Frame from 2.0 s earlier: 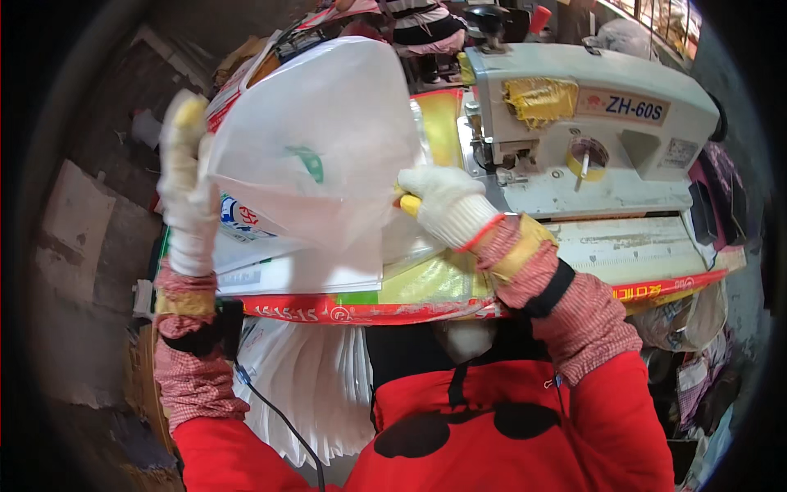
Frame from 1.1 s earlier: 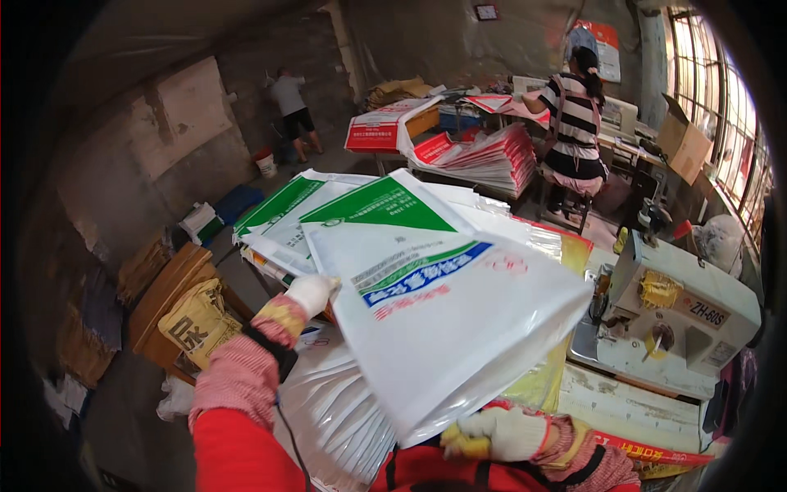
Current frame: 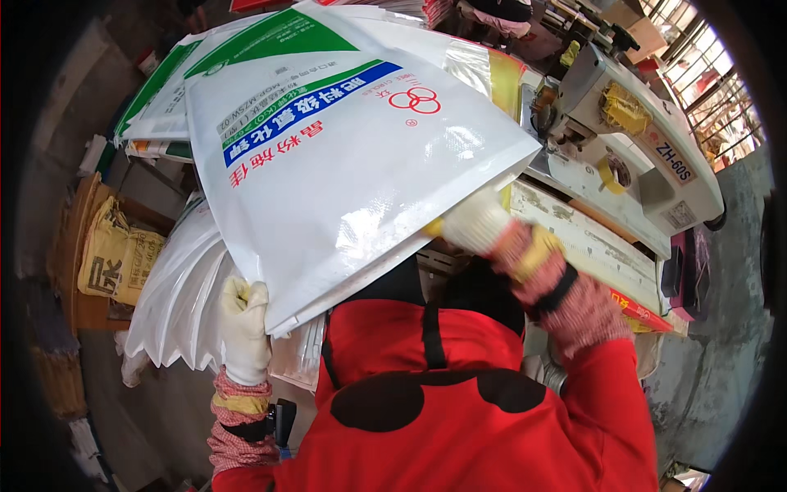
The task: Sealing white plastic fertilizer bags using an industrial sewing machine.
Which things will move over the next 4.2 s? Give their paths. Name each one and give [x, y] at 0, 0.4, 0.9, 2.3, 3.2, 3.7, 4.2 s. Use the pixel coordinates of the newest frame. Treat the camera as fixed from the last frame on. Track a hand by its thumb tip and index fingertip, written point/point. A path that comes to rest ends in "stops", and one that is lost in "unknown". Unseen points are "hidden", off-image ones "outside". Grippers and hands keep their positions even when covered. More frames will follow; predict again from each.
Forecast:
white fertilizer bag with green and blue print: [344, 154] [312, 154] [240, 191] [205, 269] [182, 228] stops
left hand: [262, 288]/[258, 303] [265, 329]/[258, 347] [256, 318]/[251, 326] [257, 378]/[254, 379] [424, 52]/[408, 8] [424, 82]/[408, 45] [432, 87]/[416, 53]
right hand: [439, 204]/[436, 179] [411, 172]/[412, 159] [475, 147]/[484, 124] [310, 218]/[312, 209] [368, 164]/[359, 151] [452, 88]/[481, 78] [447, 95]/[471, 87]

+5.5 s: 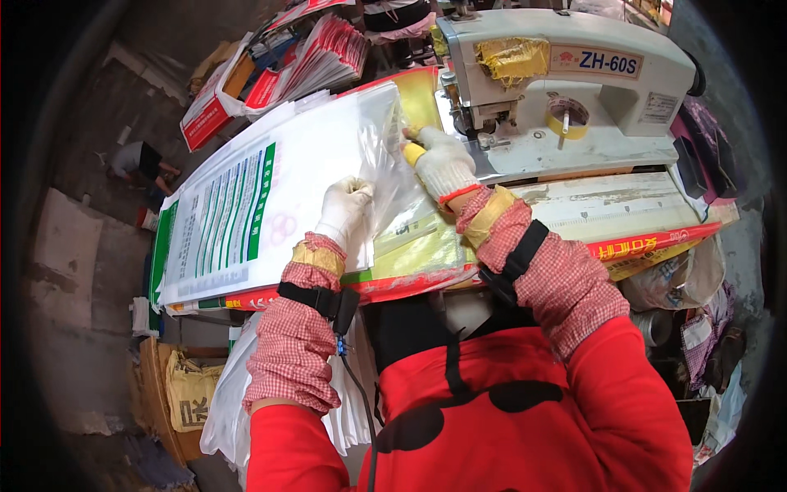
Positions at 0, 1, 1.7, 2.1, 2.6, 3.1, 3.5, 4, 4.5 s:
white fertilizer bag with green and blue print: [271, 203] [270, 210] [270, 252] [268, 250] [287, 286] [280, 279] [329, 231] [338, 236] [329, 241]
left hand: [371, 184]/[372, 190] [285, 173]/[283, 173] [255, 357]/[257, 349] [325, 369]/[331, 361] [369, 216]/[371, 213] [324, 104]/[318, 108] [369, 38]/[358, 34] [389, 42]/[373, 44] [358, 54]/[353, 49]
right hand: [401, 149]/[410, 141] [376, 175]/[380, 156] [370, 147]/[356, 150] [345, 157]/[352, 179] [308, 285]/[315, 260] [294, 250]/[309, 228] [402, 304]/[390, 260] [468, 225]/[468, 202] [399, 222]/[399, 211]

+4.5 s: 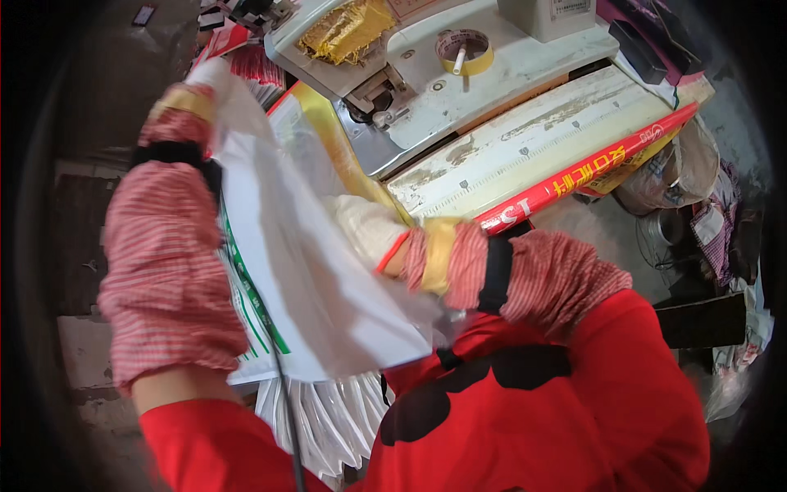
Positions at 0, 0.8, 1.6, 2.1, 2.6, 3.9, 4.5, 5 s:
white fertilizer bag with green and blue print: [295, 264] [346, 265] [331, 250] [304, 216] [293, 195] [305, 213] [284, 184] [249, 214]
left hand: [236, 92]/[231, 89] [339, 111]/[344, 104] [331, 112]/[332, 104] [313, 115]/[311, 110] [273, 333]/[275, 329] [403, 375]/[391, 364] [286, 314]/[270, 301] [373, 339]/[373, 303]
right hand: [329, 233]/[327, 221] [453, 238]/[449, 216] [432, 226]/[428, 211] [390, 156]/[382, 157] [372, 165]/[369, 172] [397, 193]/[397, 177] [368, 162]/[379, 164] [363, 140]/[352, 164]

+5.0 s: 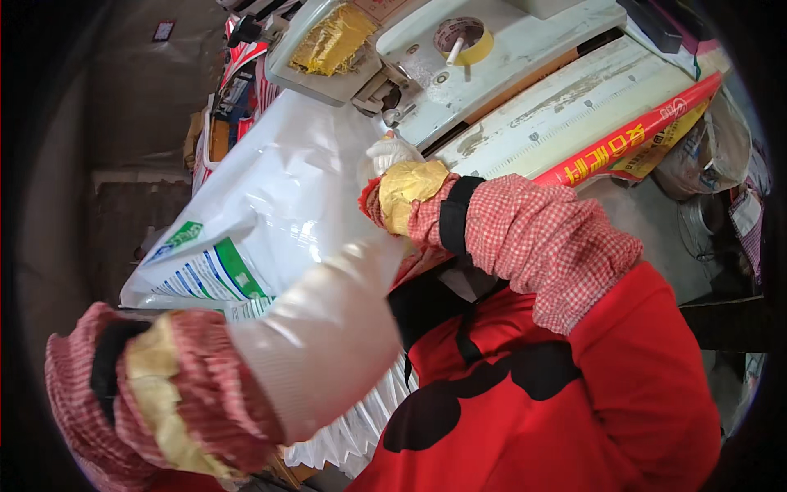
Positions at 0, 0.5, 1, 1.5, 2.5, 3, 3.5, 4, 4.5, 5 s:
white fertilizer bag with green and blue print: [271, 215] [301, 159] [287, 147] [264, 189] [208, 217] [263, 229] [275, 267] [260, 300] [275, 321] [265, 326]
left hand: [367, 325]/[368, 292] [380, 325]/[369, 281] [342, 217]/[351, 197] [411, 274]/[409, 265] [225, 261]/[178, 238] [286, 280]/[287, 268] [337, 356]/[327, 346] [300, 350]/[312, 337] [329, 374]/[333, 359] [318, 381]/[321, 368]
right hand: [381, 136]/[370, 161] [397, 130]/[380, 150] [379, 194]/[389, 171] [400, 170]/[404, 161] [326, 213]/[320, 210] [385, 201]/[370, 193] [366, 214]/[368, 208] [342, 250]/[338, 246] [362, 169]/[345, 148] [331, 176]/[318, 172]

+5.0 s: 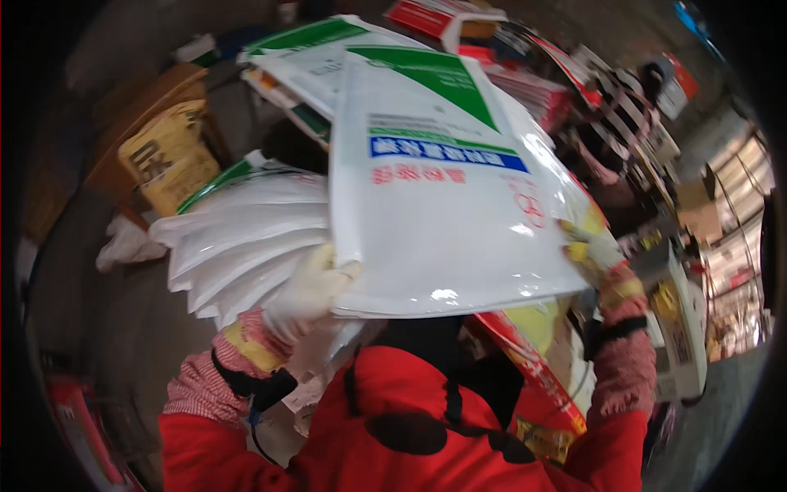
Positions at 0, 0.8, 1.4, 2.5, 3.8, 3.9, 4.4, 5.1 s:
white fertilizer bag with green and blue print: [443, 178] [507, 237] [523, 252] [265, 232] [376, 244] stops
white fertilizer bag with green and blue print: [307, 61] [307, 61] [307, 61] [307, 61] [437, 143] [438, 143] [436, 146] [429, 134]
left hand: [363, 264]/[366, 253] [330, 297]/[332, 281] [367, 291]/[372, 274] [246, 340]/[258, 346] [528, 262]/[523, 259] [528, 260]/[523, 259] [526, 270]/[528, 269] [554, 195]/[546, 200]
right hand: [566, 248]/[558, 225] [513, 283]/[515, 267] [594, 276]/[594, 267] [356, 248]/[357, 246] [563, 304]/[559, 299] [571, 299]/[567, 295] [566, 260]/[546, 282] [553, 256]/[545, 263]

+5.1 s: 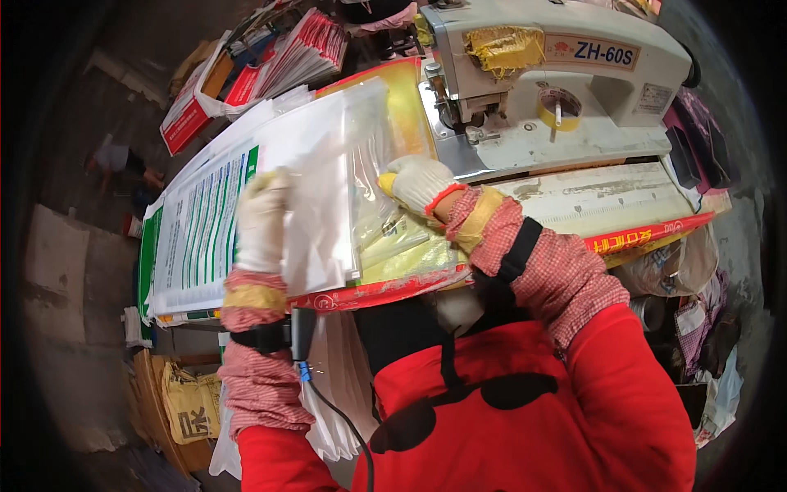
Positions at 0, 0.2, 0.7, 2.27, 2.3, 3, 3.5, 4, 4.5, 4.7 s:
white fertilizer bag with green and blue print: [252, 209] [252, 210] [238, 204] [279, 291] [279, 289] [285, 273] [313, 239] [325, 240] [315, 243] [248, 253]
left hand: [290, 170]/[295, 179] [305, 194]/[301, 197] [362, 197]/[353, 192] [361, 167]/[358, 138] [376, 140]/[372, 105] [291, 126]/[294, 111] [328, 20]/[321, 23] [332, 32]/[326, 34] [327, 42]/[321, 45] [366, 64]/[357, 67]
right hand: [377, 179]/[390, 181] [370, 162]/[389, 155] [358, 166]/[363, 179] [316, 202]/[307, 192] [313, 201]/[303, 190] [311, 202]/[312, 215] [381, 294]/[378, 280] [454, 210]/[461, 167] [408, 241]/[410, 228] [400, 225]/[392, 224]

